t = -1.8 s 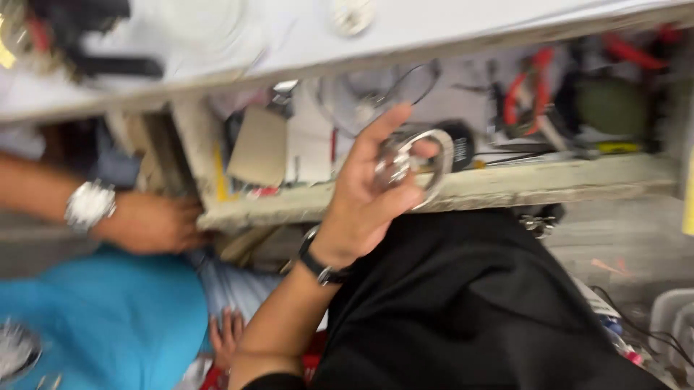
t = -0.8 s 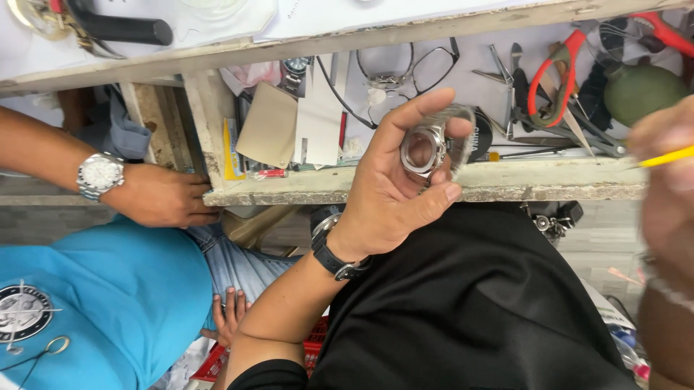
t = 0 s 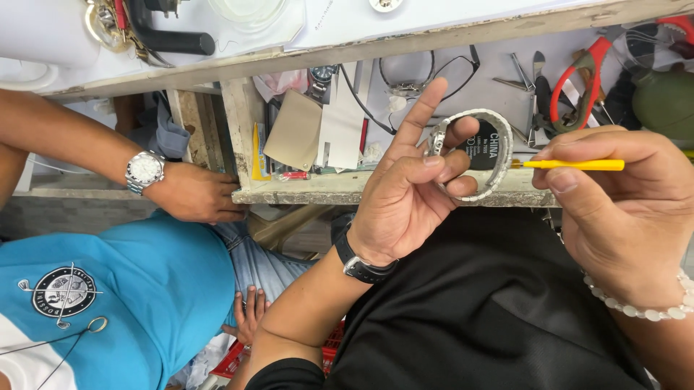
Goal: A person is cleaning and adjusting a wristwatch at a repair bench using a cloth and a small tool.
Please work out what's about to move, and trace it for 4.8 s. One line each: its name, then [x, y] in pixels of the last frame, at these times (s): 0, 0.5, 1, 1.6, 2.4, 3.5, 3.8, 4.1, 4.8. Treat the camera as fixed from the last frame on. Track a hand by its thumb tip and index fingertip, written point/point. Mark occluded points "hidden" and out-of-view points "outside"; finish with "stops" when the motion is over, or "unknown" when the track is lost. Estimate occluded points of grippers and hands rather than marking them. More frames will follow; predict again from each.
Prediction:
silver metal wristwatch case with bracelet: [468, 154] [473, 158] [475, 169] [467, 162] [404, 161] [349, 170] [378, 162] [391, 161] [403, 163]
small yellow-handled tool: [570, 165] [564, 168] [560, 182] outside hidden hidden hidden hidden hidden
small white cleaning cloth: hidden hidden hidden hidden hidden [420, 151] [423, 160] [432, 156] [432, 163]
left hand: [444, 164]/[440, 85] [448, 173]/[443, 84] [434, 177]/[456, 91] [435, 179]/[434, 90] [416, 187]/[400, 114] [365, 193]/[342, 132] [388, 189]/[373, 124] [400, 189]/[386, 125] [414, 188]/[405, 121]
right hand: [554, 168]/[571, 157] [542, 168]/[564, 156] [544, 185]/[558, 169] outside unknown

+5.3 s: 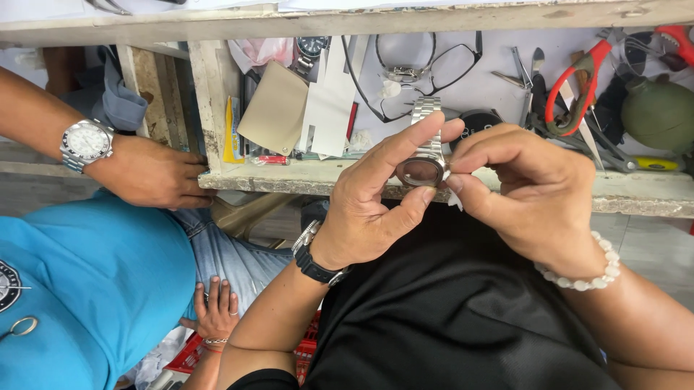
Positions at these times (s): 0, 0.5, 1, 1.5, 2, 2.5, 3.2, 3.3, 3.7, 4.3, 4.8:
silver metal wristwatch case with bracelet: [423, 157] [442, 136] [428, 138] [431, 133] [426, 139] [432, 128] [433, 135] [433, 135] [435, 138] [450, 145] [443, 135]
small white cleaning cloth: [452, 191] [461, 204] [432, 178] [443, 154] [447, 156] [465, 164] [468, 163] [473, 170] [454, 174] [446, 185] [437, 180]
left hand: [431, 188]/[434, 122] [441, 187]/[451, 144] [422, 167]/[408, 90] [425, 168]/[402, 82] [441, 195]/[388, 96] [424, 162]/[400, 70] [432, 172]/[407, 75] [433, 173]/[409, 78] [442, 180]/[415, 91] [438, 189]/[440, 108] [420, 162]/[445, 118]
right hand: [451, 177]/[461, 168] [447, 180]/[461, 167] [435, 171]/[446, 162] [449, 151]/[458, 149] [450, 165]/[454, 159] [470, 148]/[476, 145] [474, 166]/[480, 147] [465, 179]/[482, 149] [463, 181]/[478, 169] [452, 188]/[463, 171] [442, 175]/[446, 176]

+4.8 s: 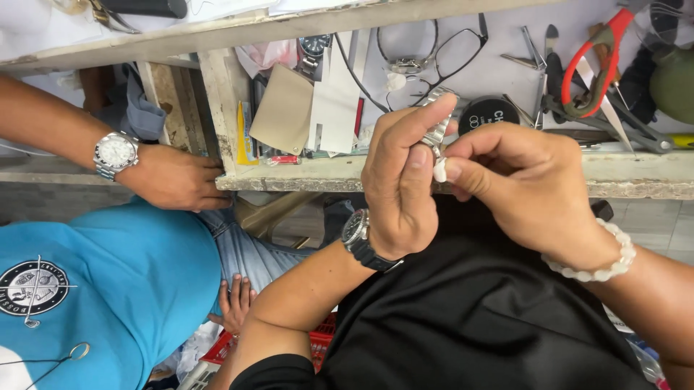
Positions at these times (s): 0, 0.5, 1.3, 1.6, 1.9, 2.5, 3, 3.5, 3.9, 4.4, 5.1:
silver metal wristwatch case with bracelet: [437, 121] [447, 117] [439, 114] [442, 116] [444, 111] [450, 112] [447, 110] [449, 108] [436, 110] [446, 114] [454, 114]
small white cleaning cloth: [440, 169] [443, 159] [506, 119] [491, 146] [471, 146] [474, 142] [469, 144] [487, 149] [500, 153] [500, 149] [500, 145]
left hand: [415, 151]/[439, 103] [423, 130]/[449, 85] [398, 103]/[407, 40] [412, 116]/[418, 46] [430, 144]/[421, 55] [444, 149]/[431, 64] [450, 159]/[445, 100] [457, 154]/[488, 149] [417, 128]/[414, 53] [420, 129]/[419, 48] [437, 136]/[424, 48]
right hand: [445, 163]/[450, 164] [449, 157]/[461, 159] [502, 143]/[508, 124] [493, 136]/[511, 131] [473, 138]/[489, 146] [474, 151]/[481, 151] [468, 150]/[474, 152] [466, 164]/[472, 166] [513, 142]/[513, 139] [504, 154]/[508, 137] [507, 145]/[507, 128]

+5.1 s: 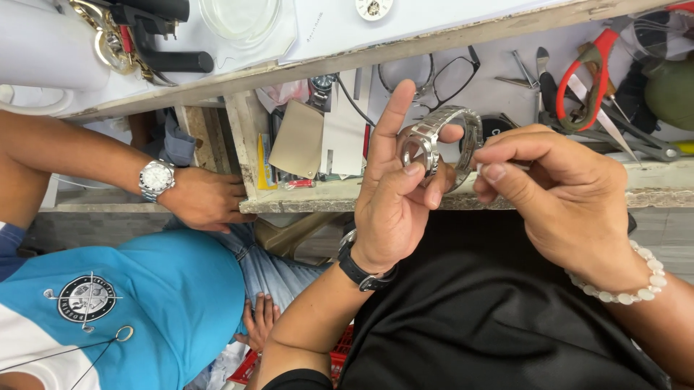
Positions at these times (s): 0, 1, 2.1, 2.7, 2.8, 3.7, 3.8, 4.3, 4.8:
silver metal wristwatch case with bracelet: [436, 144] [442, 144] [444, 150] [459, 146] [463, 146] [450, 142] stops
small white cleaning cloth: [480, 169] [471, 165] [471, 176] [475, 182] [476, 182] [508, 176] [508, 178] [490, 182] [490, 160]
left hand: [420, 164]/[407, 89] [445, 171]/[425, 93] [441, 180]/[423, 99] [452, 183]/[438, 109] [457, 185]/[442, 114] [432, 157]/[413, 71] [424, 157]/[411, 73] [422, 159]/[402, 74] [430, 159]/[410, 73]
right hand: [487, 169]/[486, 154] [475, 159]/[481, 165] [474, 176]/[481, 178] [475, 185]/[483, 182] [477, 182]/[486, 181] [515, 173]/[508, 170] [513, 172]/[503, 165] [503, 185]/[496, 168] [495, 171]/[500, 159]

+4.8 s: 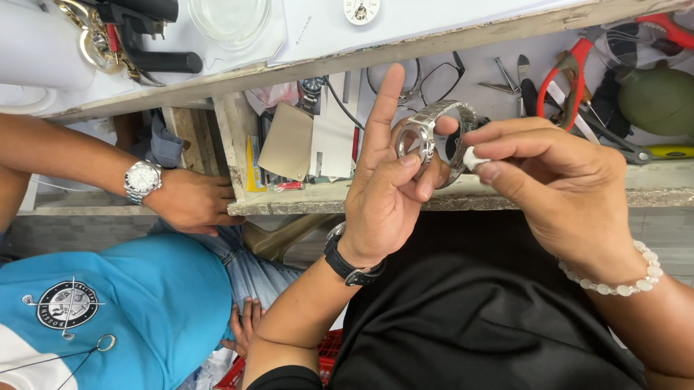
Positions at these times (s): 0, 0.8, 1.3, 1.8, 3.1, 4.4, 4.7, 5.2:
silver metal wristwatch case with bracelet: [430, 140] [444, 145] [440, 152] [444, 152] [452, 172] [446, 161] [440, 148] [435, 145]
small white cleaning cloth: [474, 158] [469, 163] hidden hidden hidden [510, 157] [505, 151] [481, 152]
left hand: [416, 157]/[397, 74] [439, 166]/[433, 79] [430, 170]/[422, 83] [435, 173]/[428, 89] [440, 179]/[435, 94] [413, 156]/[425, 95] [472, 178]/[421, 87] [463, 153]/[422, 83]
right hand: [479, 169]/[484, 157] [480, 146]/[478, 157] [465, 165]/[469, 169] [463, 161]/[467, 169] [488, 180]/[486, 177] [506, 158]/[517, 151] [514, 157]/[525, 140] [493, 170]/[507, 154]

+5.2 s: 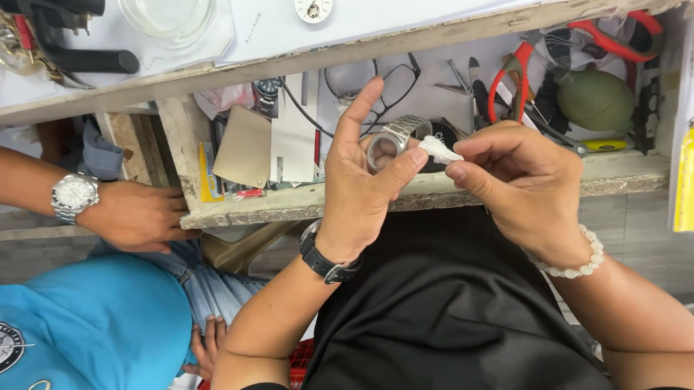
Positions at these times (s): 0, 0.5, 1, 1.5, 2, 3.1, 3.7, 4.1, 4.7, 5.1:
small white cleaning cloth: [439, 149] [433, 154] [436, 157] [426, 148] [436, 156] [422, 161] [434, 166] [432, 166] [432, 167] [431, 174]
left hand: [423, 151]/[379, 82] [425, 161]/[385, 84] [426, 163]/[383, 82] [417, 148]/[386, 87] [427, 158]/[388, 82] [390, 137]/[393, 88] [402, 145]/[389, 85] [404, 150]/[388, 88] [405, 152]/[382, 90] [405, 156]/[382, 92]
right hand: [451, 166]/[463, 150] [454, 163]/[458, 157] [450, 159]/[463, 151] [436, 161]/[444, 157] [439, 155]/[441, 140] [423, 154]/[422, 160] [432, 150]/[432, 157] [425, 158]/[428, 161] stops

